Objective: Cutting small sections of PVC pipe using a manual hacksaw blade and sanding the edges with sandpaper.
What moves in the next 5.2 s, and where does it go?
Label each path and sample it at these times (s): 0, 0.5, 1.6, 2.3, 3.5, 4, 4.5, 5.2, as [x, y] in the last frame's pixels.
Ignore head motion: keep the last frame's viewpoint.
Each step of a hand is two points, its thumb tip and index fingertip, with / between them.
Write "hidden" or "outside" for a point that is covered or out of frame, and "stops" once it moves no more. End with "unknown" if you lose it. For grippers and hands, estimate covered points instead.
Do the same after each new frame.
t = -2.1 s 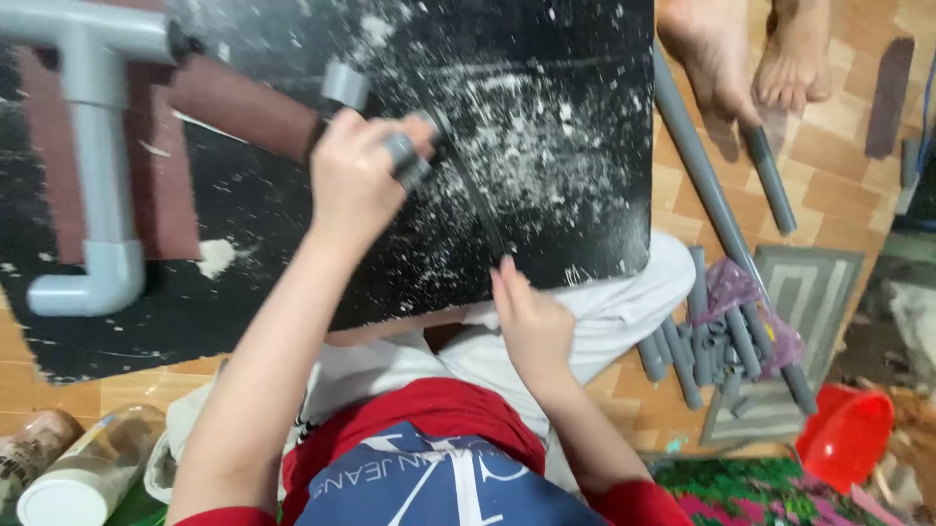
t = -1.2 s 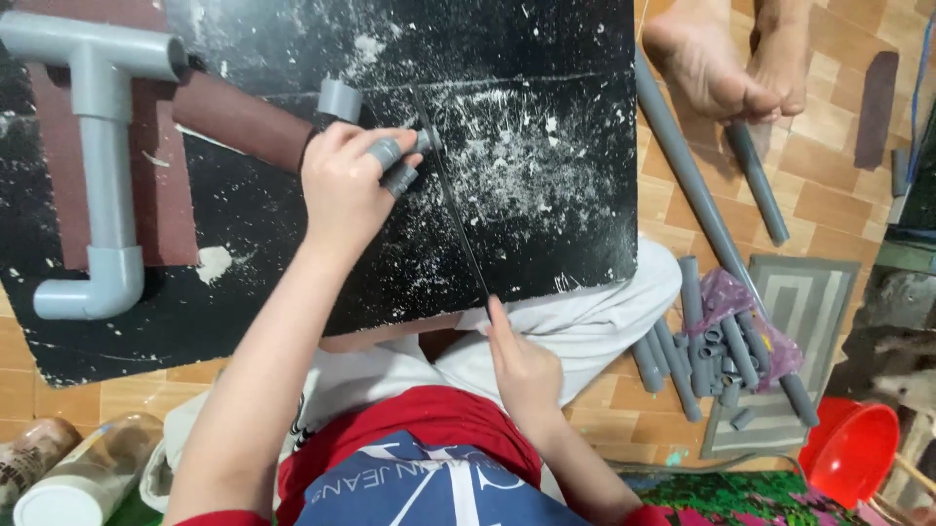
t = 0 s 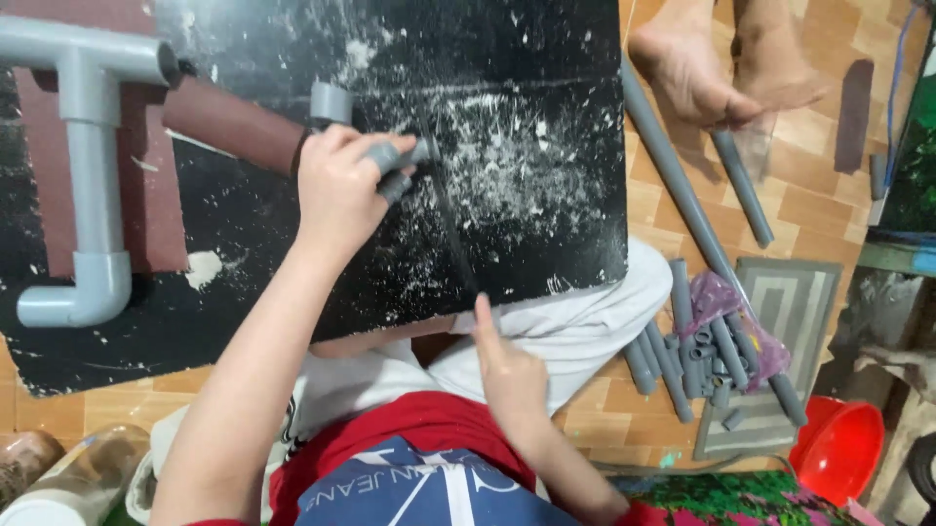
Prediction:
hacksaw blade with black handle: [449, 216] [434, 168] [453, 179] [453, 175] [455, 212] [450, 177] [479, 254] [530, 132]
right hand: [479, 333]/[486, 299] [462, 312]/[468, 272] [470, 326]/[479, 284] [462, 317]/[470, 272] [458, 363]/[465, 319] [454, 328]/[464, 282] [513, 400]/[516, 360] [583, 257]/[574, 238]

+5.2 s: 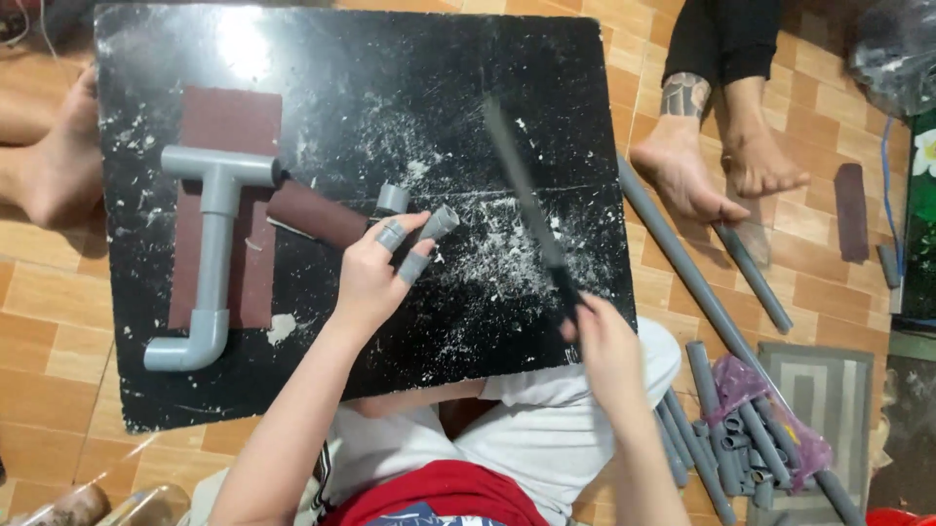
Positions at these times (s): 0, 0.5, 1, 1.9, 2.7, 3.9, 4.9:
hacksaw blade with black handle: [532, 216] [461, 155] [461, 155] [461, 155] [459, 149] [448, 215] [470, 224]
short gray PVC pipe: [434, 228] [443, 232] [434, 236] [453, 240] [435, 235] [453, 253] [467, 261]
left hand: [429, 242]/[428, 219] [434, 238]/[433, 214] [423, 230]/[416, 213] [424, 236]/[416, 252] [452, 259]/[441, 267] [458, 273]/[447, 258] [462, 285]/[453, 256]
right hand: [582, 314]/[574, 299] [453, 250]/[462, 239] [444, 242]/[454, 245] [460, 255]/[475, 251] [484, 172]/[492, 164] [494, 285]/[492, 266] [499, 315]/[504, 316]

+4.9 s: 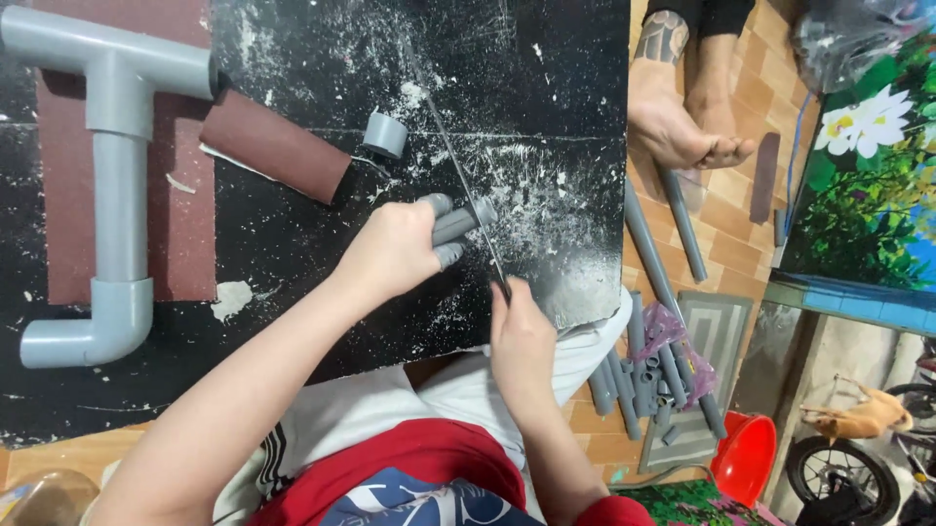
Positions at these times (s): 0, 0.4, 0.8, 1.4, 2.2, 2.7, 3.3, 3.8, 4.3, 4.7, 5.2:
hacksaw blade with black handle: [461, 175] [471, 219] [463, 216] [438, 199] [436, 167] [430, 176] [468, 191] [460, 191] [466, 189] stops
short gray PVC pipe: [461, 222] [450, 216] [451, 262] [436, 228] [436, 238] [432, 234] [408, 204] [430, 229] stops
left hand: [456, 251]/[441, 213] [446, 248]/[433, 208] [438, 239]/[422, 254] [413, 222]/[400, 235] [414, 246]/[388, 256] [410, 235]/[388, 248] [418, 231]/[401, 218] [445, 259]/[411, 267] [435, 260]/[419, 238] [435, 260]/[418, 229] [423, 259]/[409, 224]
right hand: [495, 288]/[497, 288] [507, 330]/[507, 323] [475, 326]/[478, 328] [470, 299]/[473, 300] [460, 274]/[456, 277] [464, 281]/[451, 286] [502, 332]/[472, 317] [502, 320]/[478, 313] [503, 314]/[480, 304] [498, 311]/[475, 304] [494, 308]/[469, 303]

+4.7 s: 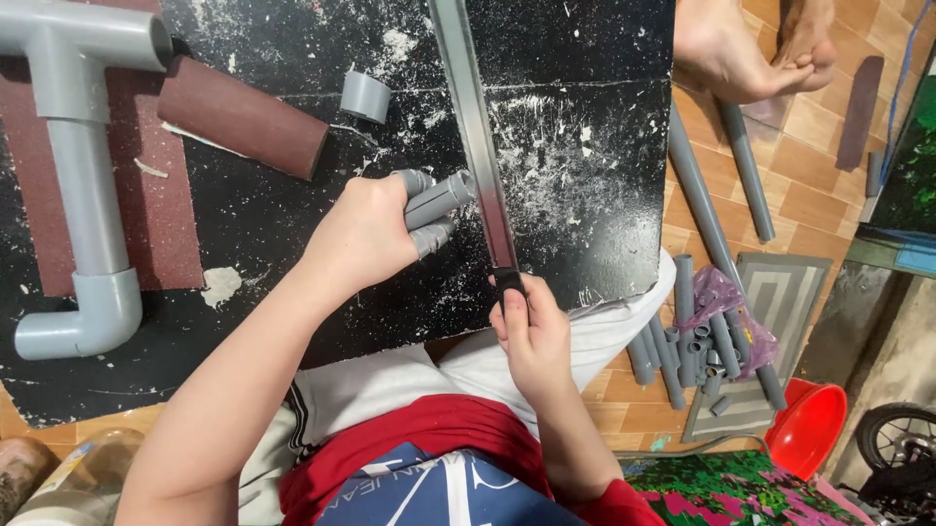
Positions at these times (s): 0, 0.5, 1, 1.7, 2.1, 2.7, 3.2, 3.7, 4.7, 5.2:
hacksaw blade with black handle: [477, 139] [480, 139] [473, 196] [485, 149] [501, 147] [485, 149] [454, 142] [439, 141] [416, 113] [440, 123]
short gray PVC pipe: [437, 200] [441, 202] [434, 199] [454, 211] [463, 201] [447, 194] [452, 206] [446, 200] [429, 188] [431, 160]
left hand: [442, 232]/[425, 194] [429, 231]/[415, 188] [444, 231]/[432, 214] [438, 213]/[474, 201] [445, 231]/[471, 178] [449, 230]/[460, 163] [456, 239]/[448, 198] [449, 229]/[440, 192] [431, 218]/[411, 185] [381, 179]/[378, 190]
right hand: [515, 291]/[490, 281] [510, 287]/[482, 280] [504, 292]/[513, 259] [526, 278]/[522, 253] [534, 279]/[523, 256] [532, 278]/[518, 256] [513, 264]/[517, 255] [506, 257]/[504, 230] [481, 236]/[494, 249] [472, 228]/[482, 242]

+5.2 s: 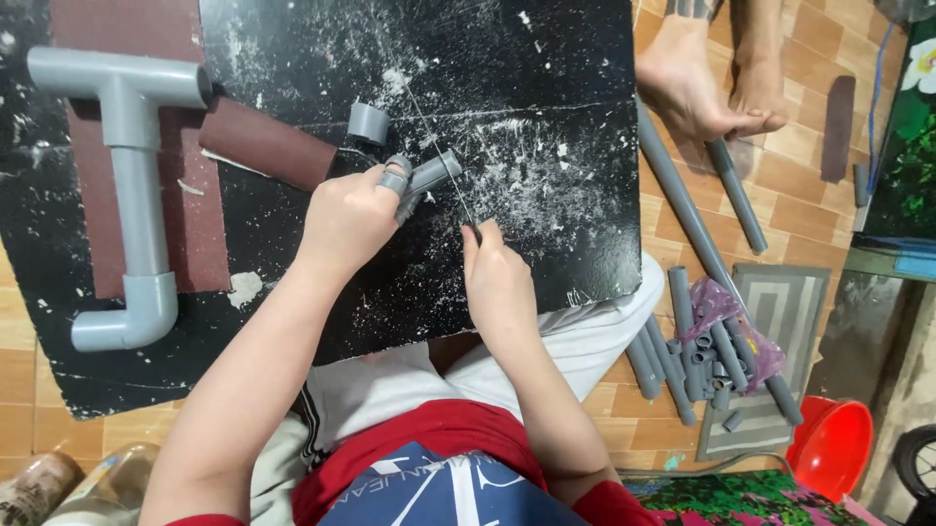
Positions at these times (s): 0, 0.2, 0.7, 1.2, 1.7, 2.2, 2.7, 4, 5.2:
hacksaw blade with black handle: [436, 146] [430, 133] [433, 138] [432, 138] [422, 121] [440, 150] [465, 142] [473, 127] [467, 101]
short gray PVC pipe: [429, 175] [425, 174] [422, 174] [423, 174] [420, 174] [437, 195] [458, 192] [445, 162] [444, 151]
left hand: [389, 192]/[386, 201] [386, 192]/[386, 207] [380, 194]/[382, 213] [384, 193]/[382, 212] [378, 193]/[380, 213] [438, 215]/[421, 185] [445, 169]/[424, 175] [429, 106]/[414, 96] [414, 75]/[413, 61]
right hand: [466, 231]/[477, 245] [466, 226]/[473, 238] [464, 222]/[467, 238] [464, 225]/[469, 233] [464, 220]/[464, 248] [478, 246]/[477, 265] [491, 259]/[494, 237] [478, 256]/[483, 218] [477, 209]/[486, 173]

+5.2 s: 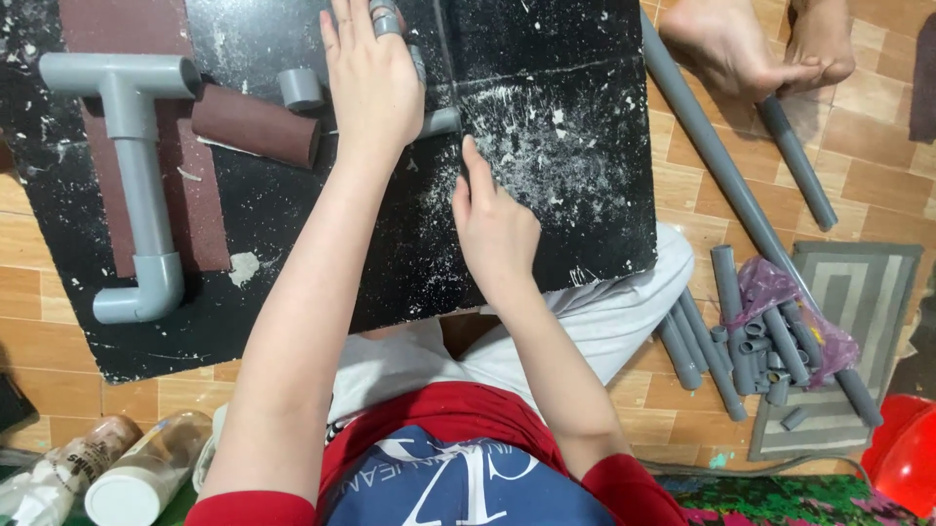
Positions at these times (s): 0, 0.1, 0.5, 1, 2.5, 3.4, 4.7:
hacksaw blade with black handle: [449, 66] [445, 68] [443, 69] [444, 72] [509, 89] [471, 124] [573, 224]
short gray PVC pipe: [437, 123] [437, 122] [437, 121] [437, 119] [447, 131] [453, 146] [447, 169]
left hand: [398, 47]/[395, 33] [396, 45]/[394, 31] [393, 39]/[393, 25] [395, 37]/[391, 16] [403, 53]/[401, 37] [412, 95]/[405, 81] [410, 176]/[410, 155]
right hand: [472, 180]/[476, 141] [469, 195]/[476, 152] [470, 197]/[473, 155] [465, 177]/[470, 136] [520, 227]/[530, 190] [492, 245]/[499, 208] [603, 338]/[604, 306]

